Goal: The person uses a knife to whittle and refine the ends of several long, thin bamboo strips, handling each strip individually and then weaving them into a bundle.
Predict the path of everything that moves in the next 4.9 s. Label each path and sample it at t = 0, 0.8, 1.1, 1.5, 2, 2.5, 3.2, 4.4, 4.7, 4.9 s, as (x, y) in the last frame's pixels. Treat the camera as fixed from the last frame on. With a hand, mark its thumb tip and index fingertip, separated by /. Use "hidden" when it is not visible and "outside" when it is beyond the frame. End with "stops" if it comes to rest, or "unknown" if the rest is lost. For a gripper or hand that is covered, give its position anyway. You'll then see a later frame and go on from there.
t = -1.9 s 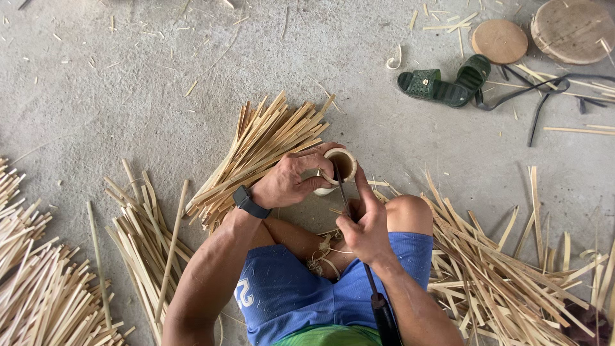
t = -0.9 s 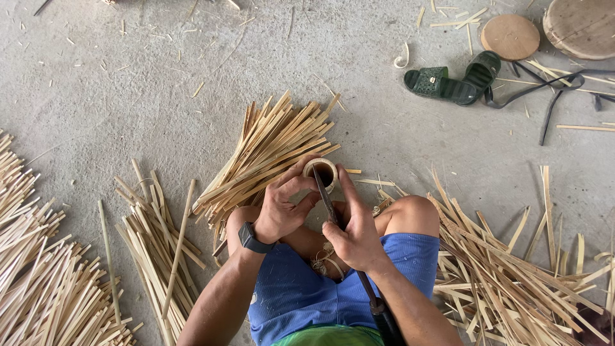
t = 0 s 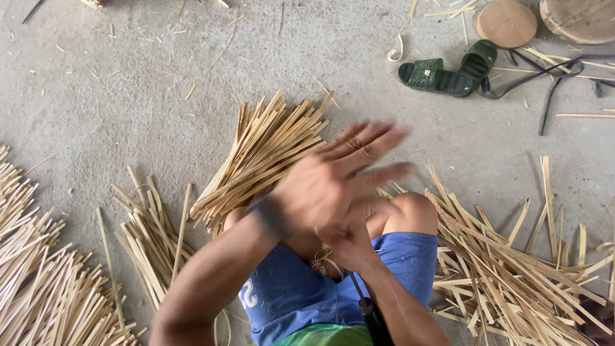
hollow bamboo tube: (320, 177) (323, 178) (326, 182) (322, 186) (327, 181) (314, 170) (321, 183) (328, 175) (335, 183) (339, 187)
long knife with black handle: (355, 279) (365, 276) (360, 278) (359, 282) (364, 276) (374, 278) (360, 280) (362, 276) (368, 267) (373, 268)
left hand: (384, 212)/(388, 166) (322, 200)/(317, 190) (323, 205)/(323, 194) (311, 189)/(315, 181) (329, 193)/(332, 170) (310, 184)/(305, 175) (322, 205)/(318, 194) (324, 198)/(320, 181) (331, 203)/(334, 195) (332, 207)/(338, 200)
right hand: (317, 226)/(326, 225) (332, 228)/(346, 173) (330, 229)/(345, 171) (326, 233)/(339, 179) (337, 222)/(345, 170) (349, 250)/(351, 183) (327, 232)/(343, 176) (336, 223)/(352, 174) (342, 235)/(347, 175) (349, 241)/(350, 178)

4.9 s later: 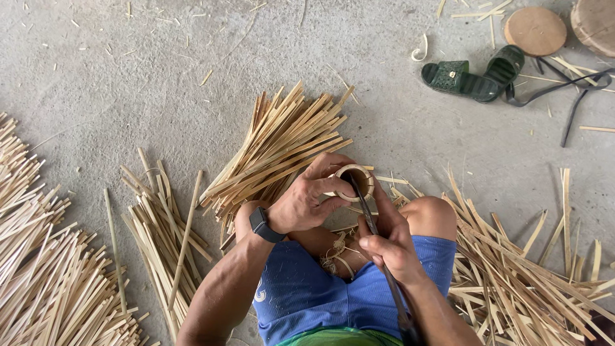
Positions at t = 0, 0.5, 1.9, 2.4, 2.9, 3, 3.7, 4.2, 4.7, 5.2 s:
hollow bamboo tube: (354, 183) (313, 158) (342, 164) (345, 162) (348, 160) (344, 152) (342, 163) (341, 162) (344, 164) (340, 173)
long knife with black handle: (386, 269) (409, 275) (376, 263) (378, 267) (374, 255) (367, 255) (382, 256) (376, 259) (376, 262) (377, 264)
left hand: (345, 203)/(353, 197) (334, 179)/(306, 154) (337, 188)/(340, 178) (375, 153)/(365, 139) (360, 179)/(353, 166) (352, 169)/(344, 160) (344, 183)/(336, 171) (342, 184)/(337, 172) (343, 185)/(326, 177) (365, 132)/(347, 60)
right hand: (363, 240)/(365, 174) (387, 236)/(385, 175) (352, 215)/(361, 157) (353, 216)/(367, 163) (347, 206)/(356, 159) (346, 201)/(357, 151) (360, 210)/(364, 152) (351, 210)/(360, 149) (350, 214)/(361, 153) (348, 215)/(363, 157)

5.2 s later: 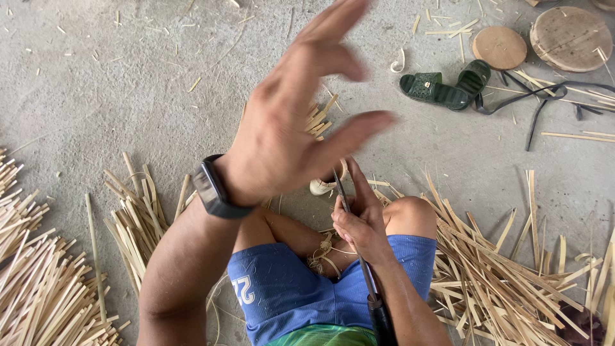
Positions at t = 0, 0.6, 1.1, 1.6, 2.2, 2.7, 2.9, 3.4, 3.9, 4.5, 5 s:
hollow bamboo tube: (329, 179) (328, 162) (313, 157) (326, 165) (328, 165) (340, 164) (344, 163) (332, 156) (300, 153) (323, 166) (327, 167)
left hand: (354, 136)/(340, 71) (335, 182)/(332, 171) (313, 158)/(309, 151) (328, 186)/(324, 177) (329, 187)/(325, 179) (425, 218)/(424, 167) (369, 169)/(358, 149) (350, 174)/(342, 157) (297, 139)/(291, 130) (326, 187)/(321, 177) (328, 187)/(325, 175)
right hand: (337, 218)/(350, 164) (331, 208)/(344, 157) (350, 237)/(353, 181) (337, 213)/(344, 154) (337, 215)/(345, 156) (330, 212)/(338, 206) (335, 211)/(342, 171) (340, 204)/(348, 153) (346, 231)/(350, 185) (331, 211)/(340, 155) (336, 215)/(345, 158)

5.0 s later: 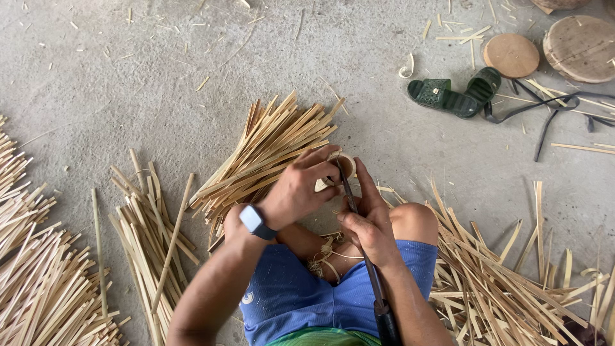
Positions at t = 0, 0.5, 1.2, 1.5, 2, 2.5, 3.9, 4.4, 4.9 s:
hollow bamboo tube: (339, 169) (335, 164) (329, 158) (343, 172) (342, 169) hidden (338, 170) (340, 171) (328, 166)
long knife with black handle: (370, 265) (368, 265) (386, 276) (382, 263) (373, 261) (368, 270) (370, 261) (371, 266) (362, 270)
left hand: (340, 190)/(337, 177) (393, 184)/(394, 159) (333, 152)/(330, 144) (346, 189)/(340, 178) (343, 193)/(341, 179) (419, 200)/(417, 159) (340, 191)/(337, 181) (343, 189)/(340, 176) (436, 207)/(434, 174)
right hand: (347, 218)/(357, 160) (342, 206)/(345, 198) (359, 235)/(367, 178) (357, 215)/(365, 157) (348, 215)/(358, 157) (342, 217)/(352, 192) (345, 216)/(356, 156) (346, 216)/(357, 158) (336, 216)/(344, 186)

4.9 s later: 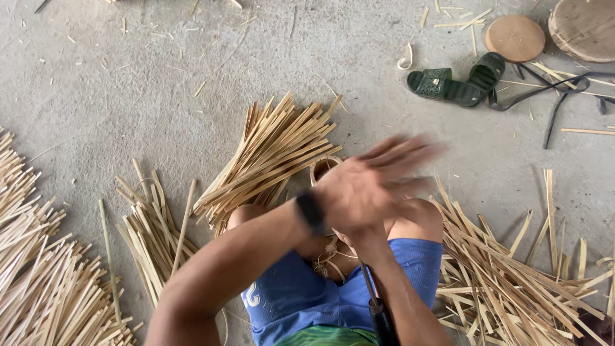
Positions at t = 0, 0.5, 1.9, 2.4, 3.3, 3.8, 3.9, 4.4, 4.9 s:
long knife with black handle: (365, 272) (352, 269) (364, 266) (364, 272) (370, 269) (358, 267) stops
left hand: (427, 205)/(423, 172) (332, 177)/(328, 163) (329, 196)/(328, 184) (407, 193)/(420, 167) (317, 188)/(309, 179) (320, 197)/(316, 188) stops
right hand: (337, 219)/(343, 189) (323, 215)/(334, 178) (338, 222)/(347, 161) (335, 220)/(339, 193) (345, 237)/(349, 182) (328, 221)/(341, 164) stops

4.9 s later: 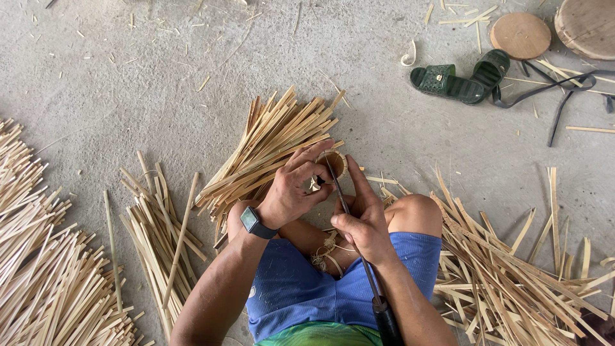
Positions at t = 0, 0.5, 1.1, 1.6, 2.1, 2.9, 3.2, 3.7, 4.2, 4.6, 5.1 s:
hollow bamboo tube: (330, 167) (331, 171) (327, 157) (309, 152) (306, 151) (308, 148) (306, 146) (302, 152) (311, 157) (317, 159) (321, 161)
long knife with black handle: (365, 264) (366, 269) (356, 261) (349, 258) (347, 261) (350, 273) (350, 264) (362, 262) (358, 251) (357, 251) (355, 258)
left hand: (331, 191)/(325, 181) (319, 201)/(324, 154) (340, 177)/(337, 162) (317, 172)/(315, 157) (314, 174)/(314, 156) (317, 167)/(314, 149) (320, 164)/(317, 152) (304, 164)/(296, 148) (317, 179)/(306, 160) (322, 184)/(315, 169) (323, 187)/(316, 172)
right hand: (337, 219)/(350, 158) (337, 219)/(351, 159) (330, 213)/(327, 189) (319, 207)/(323, 169) (321, 214)/(324, 185) (321, 214)/(327, 186) (324, 222)/(333, 193) (335, 221)/(339, 178) (335, 216)/(344, 161) (329, 210)/(336, 152) (326, 211)/(342, 154)

